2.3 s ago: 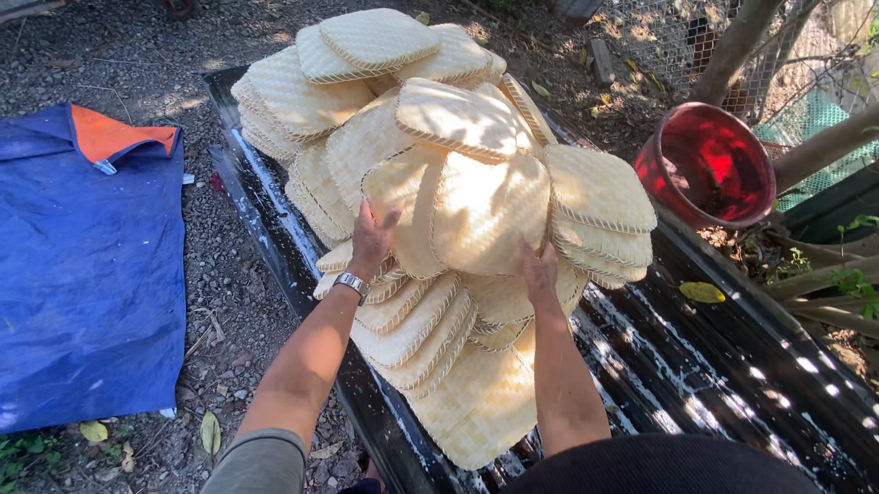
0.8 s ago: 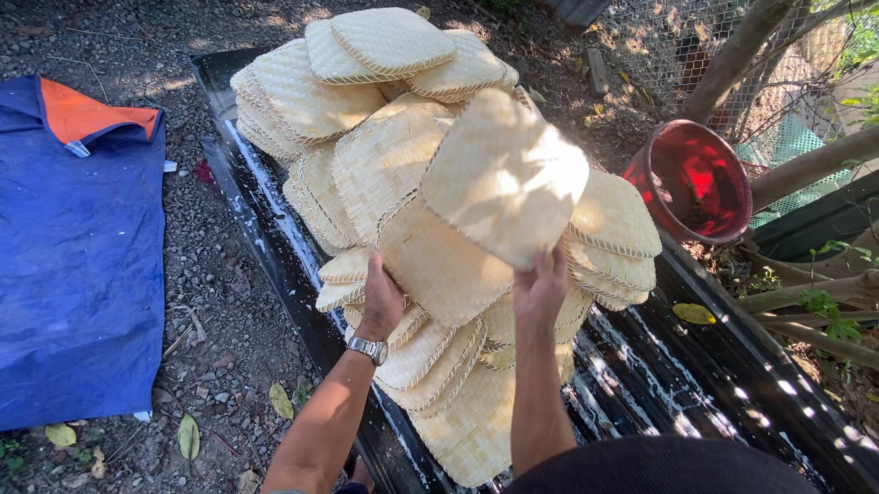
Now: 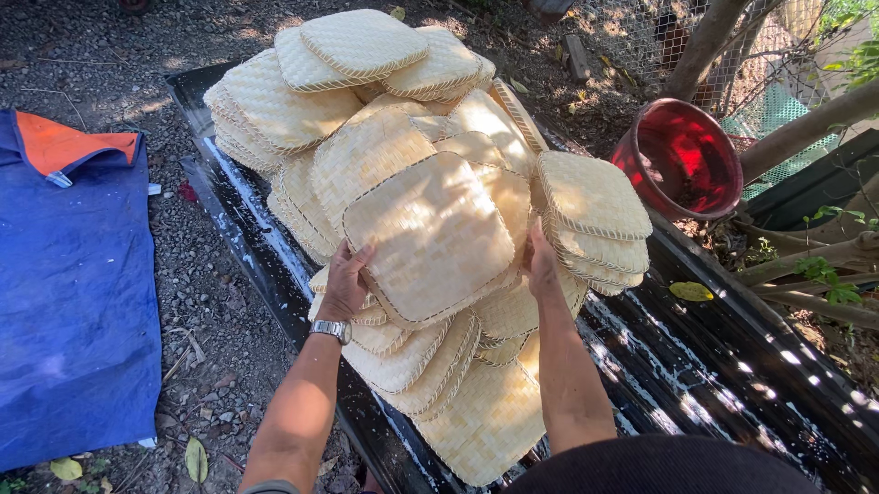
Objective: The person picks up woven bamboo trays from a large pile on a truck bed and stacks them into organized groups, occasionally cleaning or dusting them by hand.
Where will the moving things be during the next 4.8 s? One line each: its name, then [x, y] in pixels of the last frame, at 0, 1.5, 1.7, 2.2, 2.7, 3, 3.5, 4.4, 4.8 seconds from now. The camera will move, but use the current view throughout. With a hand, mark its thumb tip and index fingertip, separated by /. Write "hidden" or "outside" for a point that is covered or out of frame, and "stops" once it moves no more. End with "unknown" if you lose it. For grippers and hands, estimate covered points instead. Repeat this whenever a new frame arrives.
stack of woven bamboo trays: [433, 236] [556, 482] [546, 493] outside outside outside outside outside outside
left hand: [369, 246]/[369, 229] outside/[546, 420] outside/[550, 445] outside/[550, 436] [487, 465]/[484, 433] [442, 464]/[443, 426] [454, 462]/[448, 431] [521, 243]/[514, 223] [573, 193]/[528, 179]
right hand: [540, 230]/[517, 238] outside outside outside outside outside outside [629, 263]/[619, 277] [653, 248]/[628, 250]

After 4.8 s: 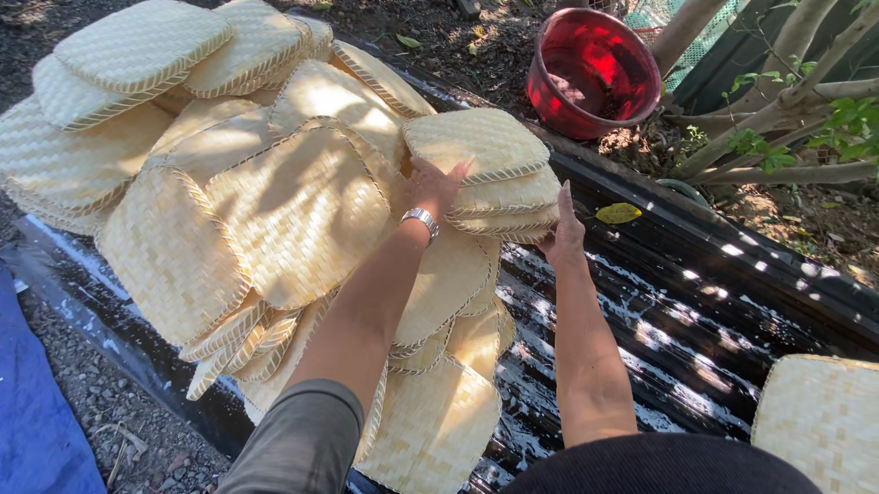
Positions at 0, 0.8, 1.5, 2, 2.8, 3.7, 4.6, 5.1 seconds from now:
stack of woven bamboo trays: [486, 167] [652, 360] outside [803, 396] [747, 378] stops
few woven bamboo trays: [302, 213] [302, 213] [302, 213] [302, 213] [302, 213] [302, 213] [326, 233] [442, 326]
woven bamboo tray: [170, 257] [170, 257] [170, 257] [170, 257] [170, 257] [170, 257] [183, 312] [162, 317]
left hand: [465, 163]/[417, 162] [577, 393]/[557, 335] outside/[642, 446] [792, 427]/[787, 400] [565, 445]/[553, 413] [251, 387]/[196, 380] [277, 339]/[202, 323] [270, 325]/[210, 293]
right hand: [566, 191]/[547, 199] [687, 466]/[703, 438] outside [790, 457]/[847, 474] [638, 458]/[638, 451] [413, 315]/[414, 302] [377, 265]/[381, 245] [488, 371]/[498, 336]

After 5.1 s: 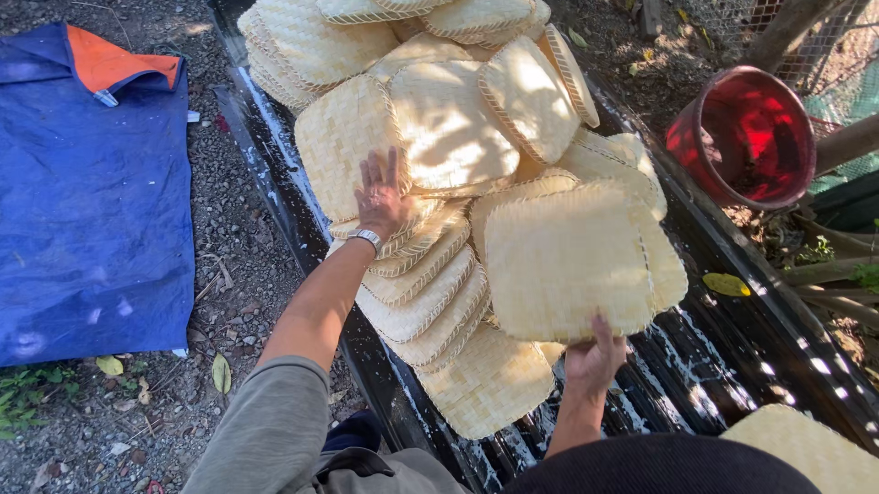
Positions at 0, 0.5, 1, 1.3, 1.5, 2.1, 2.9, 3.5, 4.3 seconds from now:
few woven bamboo trays: [577, 261] [643, 357] [718, 452] outside outside outside outside outside outside
woven bamboo tray: [349, 144] [298, 125] [615, 291] outside outside outside outside stops
left hand: [415, 196]/[391, 144] [267, 110]/[272, 76] [569, 299]/[613, 271] [659, 461]/[697, 443] outside/[679, 455] outside/[655, 490] outside/[647, 468] outside/[645, 465] outside/[642, 465]
right hand: [594, 319]/[612, 297] [647, 414]/[674, 402] [675, 483]/[698, 490] outside outside outside outside outside outside

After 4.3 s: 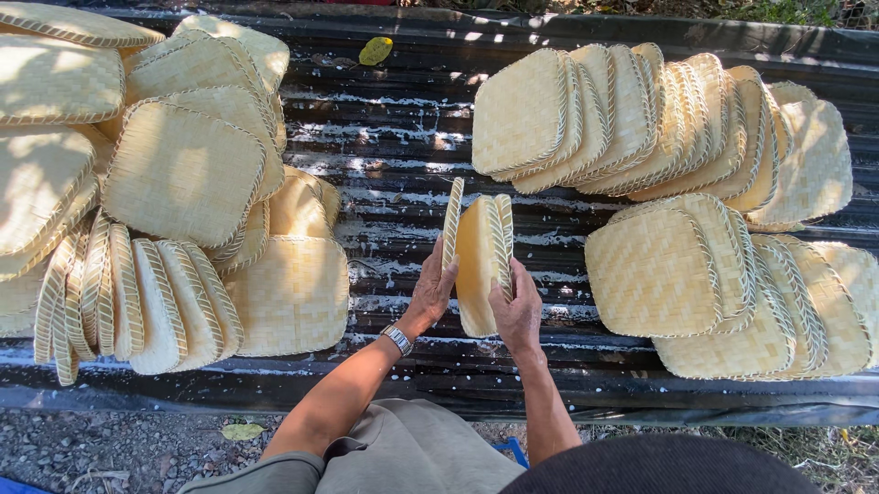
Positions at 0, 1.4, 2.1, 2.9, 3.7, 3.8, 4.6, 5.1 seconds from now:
few woven bamboo trays: [483, 263] [702, 232] stops
thick bundle of woven bamboo trays: [135, 299] [135, 299] [135, 299] [175, 304] [112, 352] [110, 362] [581, 271] [610, 237]
left hand: [456, 265]/[440, 235] [322, 316]/[319, 302] [148, 355]/[94, 378] [175, 303]/[115, 275] [144, 369]/[89, 329] [141, 382]/[78, 338] [503, 280]/[487, 216] [573, 290]/[547, 225]
right hand: [495, 282]/[513, 257] [597, 284]/[644, 271] [301, 271]/[306, 263] [256, 289]/[253, 289] [211, 354]/[206, 335] [219, 367]/[210, 343] [586, 334]/[574, 293] [645, 234]/[662, 227]

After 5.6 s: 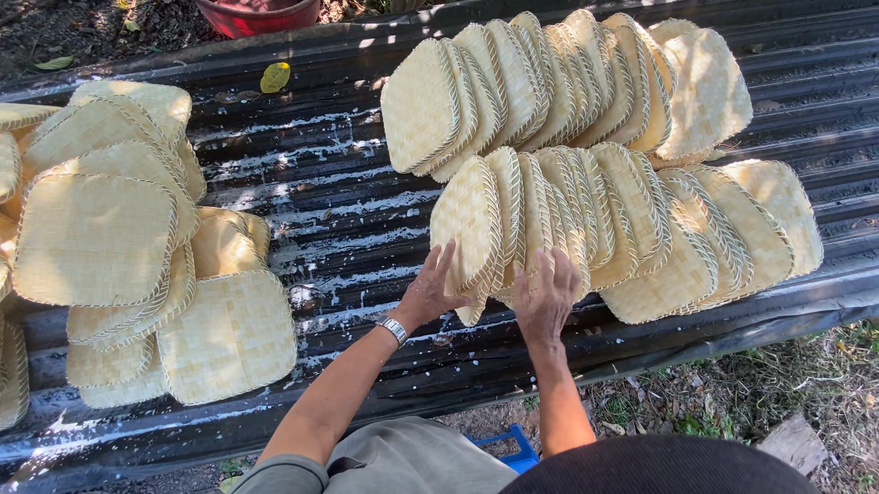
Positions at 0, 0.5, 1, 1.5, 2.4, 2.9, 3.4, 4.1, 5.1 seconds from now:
thick bundle of woven bamboo trays: [501, 231] [508, 228] [513, 234] [504, 235] [513, 230] [513, 227] [495, 244] [497, 237] [443, 235]
left hand: [472, 309]/[452, 241] [477, 283]/[453, 226] [473, 268]/[456, 221] [462, 257]/[447, 226] [486, 278]/[454, 231] [503, 287]/[471, 242] [478, 294]/[443, 251] [492, 292]/[465, 241] [207, 362]/[169, 363]
right hand: [516, 270]/[538, 252] [479, 317]/[499, 299] [494, 287]/[502, 278] [492, 243]/[502, 230] [538, 296]/[553, 282] [559, 285]/[596, 271] [540, 311]/[568, 294] [491, 307]/[525, 288] [293, 324]/[303, 306]

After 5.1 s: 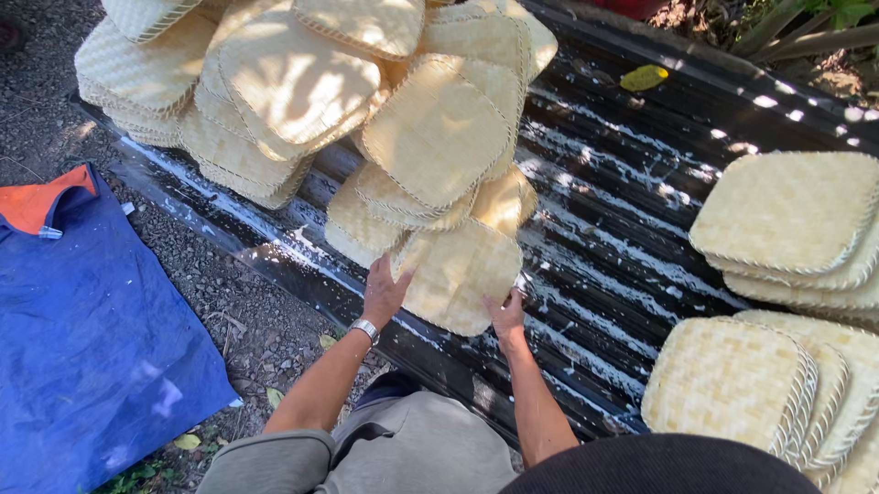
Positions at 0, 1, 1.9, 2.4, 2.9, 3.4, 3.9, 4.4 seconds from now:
few woven bamboo trays: [437, 133] [450, 170] [454, 140] [659, 187] [748, 205] [762, 194] stops
few woven bamboo trays: [478, 44] [478, 44] [478, 44] [478, 44] [478, 44] [478, 44] [483, 90] [511, 68]
left hand: [411, 272]/[385, 251] [385, 165]/[398, 176] [405, 157]/[407, 154] [494, 229]/[492, 221] [400, 285]/[394, 276] [403, 241]/[395, 231] [350, 178]/[336, 176] [342, 185]/[339, 183]
right hand: [486, 293]/[498, 282] [503, 201]/[502, 196] [498, 172]/[504, 165] [674, 229]/[691, 221] [746, 232]/[801, 229] [565, 215]/[577, 211] [516, 125]/[546, 119] [546, 103]/[571, 97]

